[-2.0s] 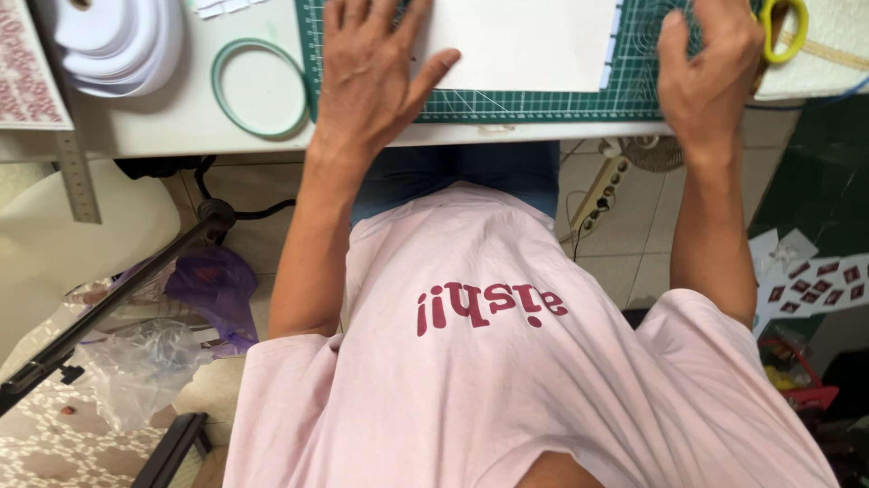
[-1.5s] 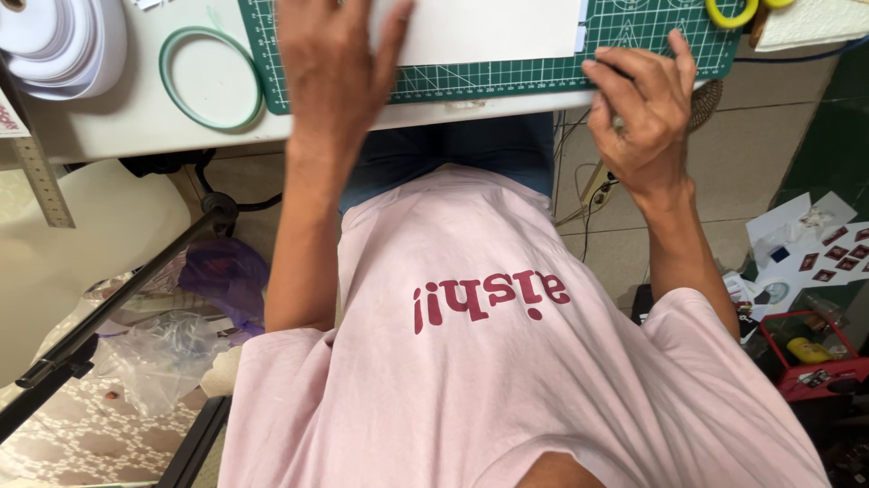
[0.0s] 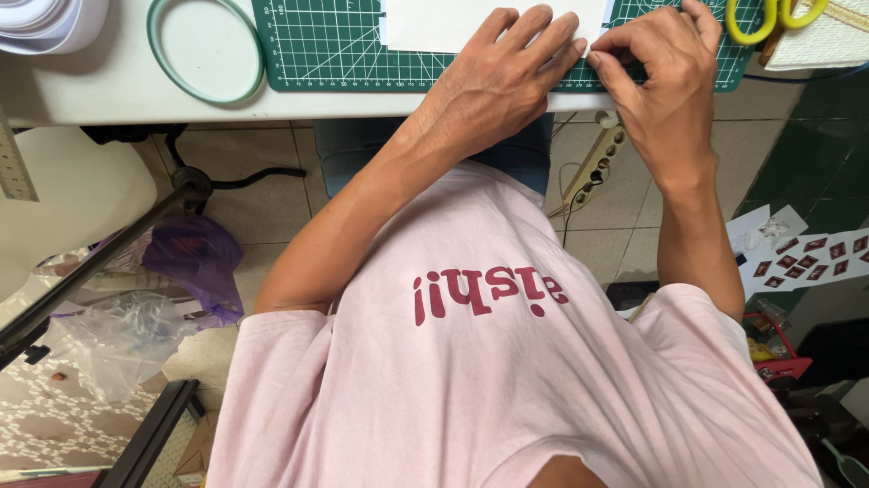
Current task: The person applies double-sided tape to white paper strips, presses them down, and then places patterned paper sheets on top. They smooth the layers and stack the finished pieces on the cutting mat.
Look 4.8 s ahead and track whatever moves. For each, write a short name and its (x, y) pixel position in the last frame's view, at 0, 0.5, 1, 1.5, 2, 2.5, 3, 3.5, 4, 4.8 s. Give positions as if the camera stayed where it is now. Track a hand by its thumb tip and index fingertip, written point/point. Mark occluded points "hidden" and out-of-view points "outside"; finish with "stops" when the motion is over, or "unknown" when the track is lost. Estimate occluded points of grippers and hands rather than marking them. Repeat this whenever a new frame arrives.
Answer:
white sheet with taped ribbon strips: (475, 19) (480, 20) (482, 18) (492, 14) (487, 11) (548, 17) (534, 11) (521, 9) (513, 5) (508, 10)
left hand: (541, 78)/(573, 33) (544, 77)/(574, 34) (548, 77)/(575, 35) (546, 77)/(582, 32) (541, 80)/(592, 42) (509, 51)/outside (479, 23)/outside (478, 68)/(485, 30) (472, 78)/(484, 29) (480, 105)/(492, 48)
right hand: (603, 62)/(606, 57) (602, 61)/(605, 56) (594, 59)/(624, 23) (604, 49)/(636, 25) (602, 37)/(631, 16) (610, 33)/(635, 15) (571, 69)/(576, 50) (526, 94)/(515, 68) (518, 58)/(520, 50) (516, 45)/(522, 47)

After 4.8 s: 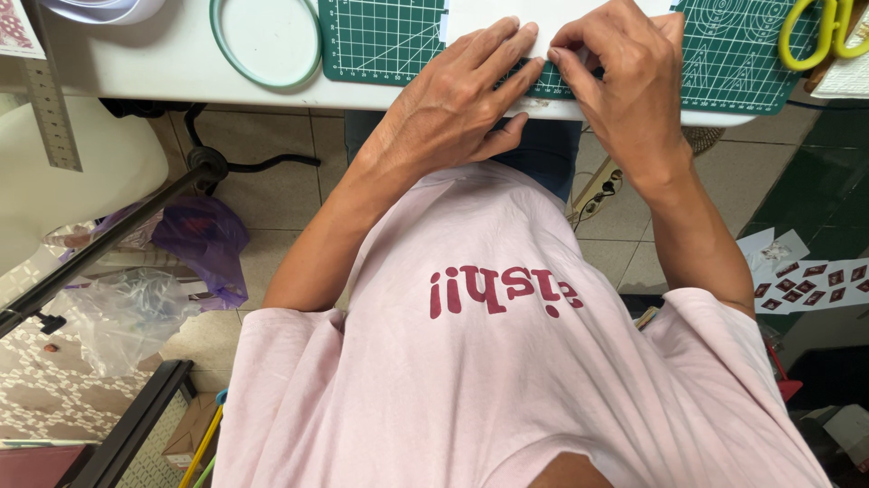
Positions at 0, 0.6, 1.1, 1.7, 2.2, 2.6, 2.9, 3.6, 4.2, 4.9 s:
white sheet with taped ribbon strips: (550, 18) (545, 17) (547, 18) (532, 12) (540, 11) (541, 1) (600, 3) (602, 4) (601, 5) (610, 6)
left hand: (514, 110)/(533, 55) (541, 134)/(540, 59) (547, 129)/(544, 55) (447, 28)/outside (451, 32)/(454, 17) (448, 34)/(455, 18) (449, 34)/(454, 16) (448, 32)/(446, 16) (447, 36)/(450, 16) (441, 40)/(449, 6)
right hand: (558, 53)/(565, 56) (561, 50)/(577, 24) (565, 42)/(578, 29) (559, 39)/(565, 35) (475, 93)/(461, 66) (472, 80)/(471, 63) (471, 45)/(474, 42) (476, 41)/(481, 41) (475, 41)/(481, 41) (473, 31)/(483, 23)

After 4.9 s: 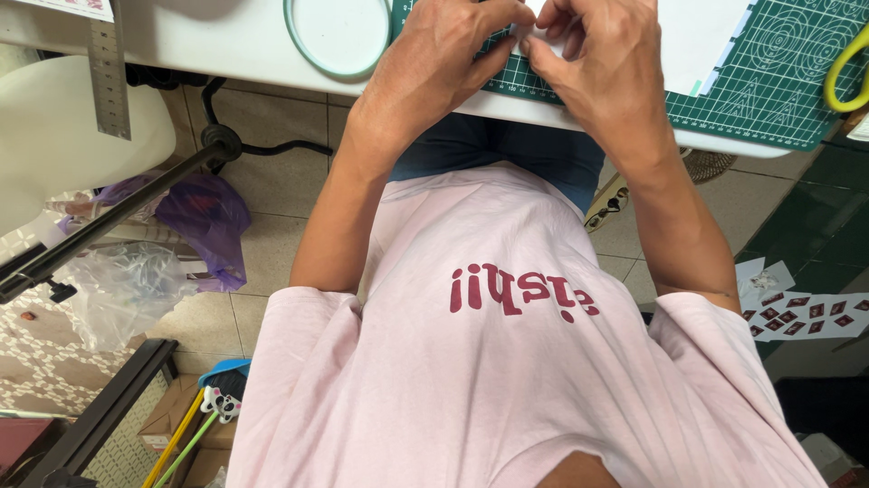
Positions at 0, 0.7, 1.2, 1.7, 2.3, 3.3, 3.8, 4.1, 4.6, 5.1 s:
white sheet with taped ribbon strips: (683, 33) (688, 37) (594, 39) (627, 34) (643, 16) (641, 9) (621, 4) (622, 11) (623, 20) (622, 21)
left hand: (510, 45)/(526, 13) (520, 58)/(523, 6) (521, 53)/(510, 8) (528, 115)/(531, 47) (526, 105)/(528, 47) (581, 6)/outside outside unknown
right hand: (538, 41)/(550, 34) (538, 28)/(543, 26) (651, 15)/(645, 19) (581, 142)/(614, 92) (612, 113)/(618, 86) (706, 8)/outside (687, 12)/outside (791, 11)/(777, 34) (656, 129)/(671, 99) (660, 129)/(671, 104)

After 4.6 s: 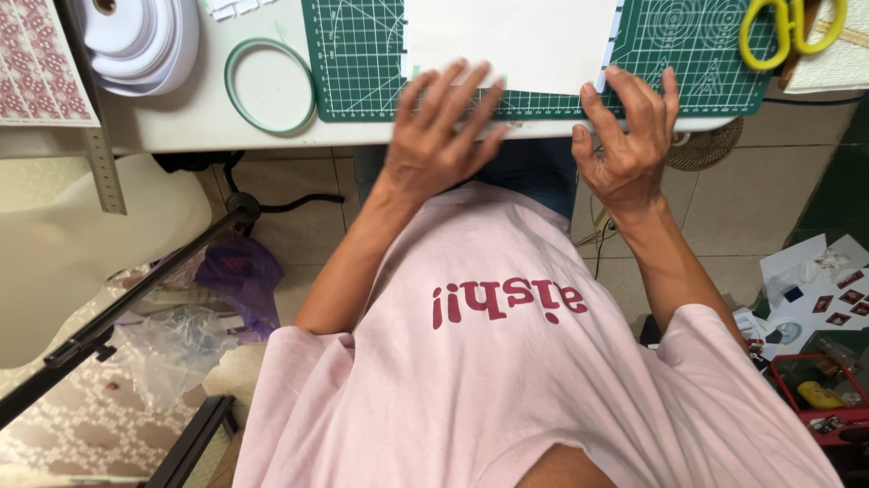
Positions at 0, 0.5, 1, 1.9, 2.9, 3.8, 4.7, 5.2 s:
white sheet with taped ribbon strips: (508, 37) (507, 37) (508, 38) (506, 42) (508, 77) (513, 26) (487, 44) (487, 84)
left hand: (510, 124)/(501, 77) (516, 142)/(510, 89) (463, 77)/(415, 5) (389, 24)/outside (436, 143)/(433, 114) outside (409, 44)/outside (426, 140)/(433, 92)
right hand: (576, 123)/(582, 93) (578, 122)/(583, 97) (588, 119)/(589, 100) (610, 104)/(603, 81) (575, 140)/(579, 136) outside (595, 25)/outside outside

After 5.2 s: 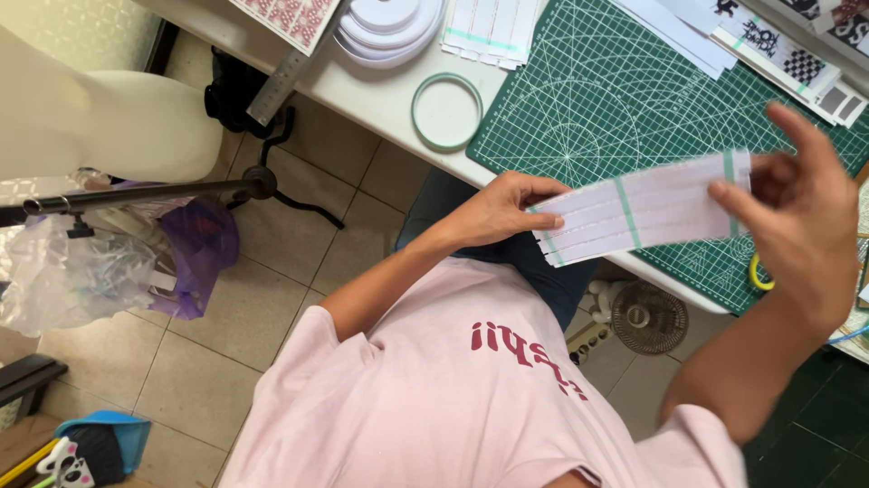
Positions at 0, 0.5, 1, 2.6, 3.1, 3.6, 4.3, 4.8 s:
white sheet with taped ribbon strips: (638, 207) (539, 35) (505, 46) stops
red patterned paper sheet: (288, 16) (288, 16) (288, 16) (288, 16) (290, 36) (292, 55) (673, 148) (661, 152)
red patterned paper sheet with white back: hidden hidden hidden hidden hidden hidden (304, 39) (366, 54)
left hand: (562, 218)/(580, 193) (490, 110)/(466, 67) (467, 141)/(454, 105) unknown

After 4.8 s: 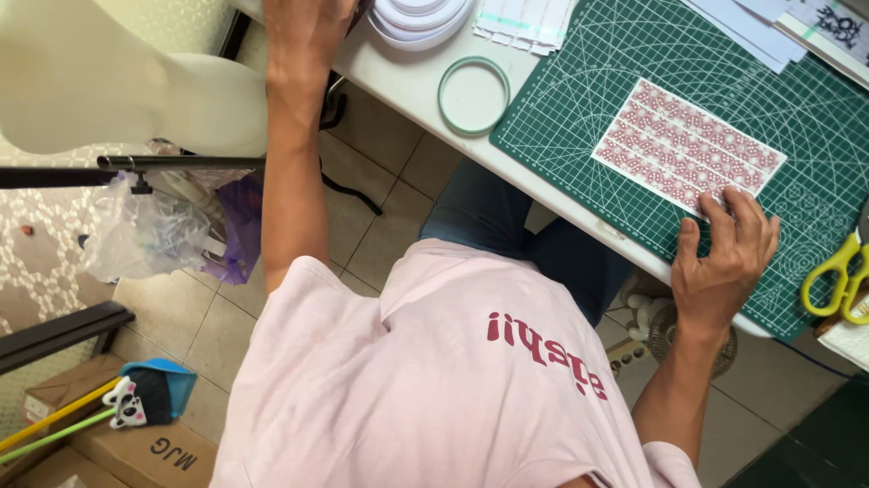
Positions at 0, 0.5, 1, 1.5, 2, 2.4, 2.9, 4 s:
red patterned paper sheet: (688, 148) (688, 155) (692, 157) (701, 165) stops
red patterned paper sheet with white back: (388, 21) (452, 41) (520, 62) (659, 239) (639, 242) (631, 250) (620, 239) (606, 252)
right hand: (686, 220)/(700, 207) (684, 223)/(700, 210) (686, 226)/(709, 211) (646, 249)/(710, 239) (680, 257)/(686, 251) (682, 263)/(680, 258) (671, 257)/(670, 258) (731, 264)/(714, 265)

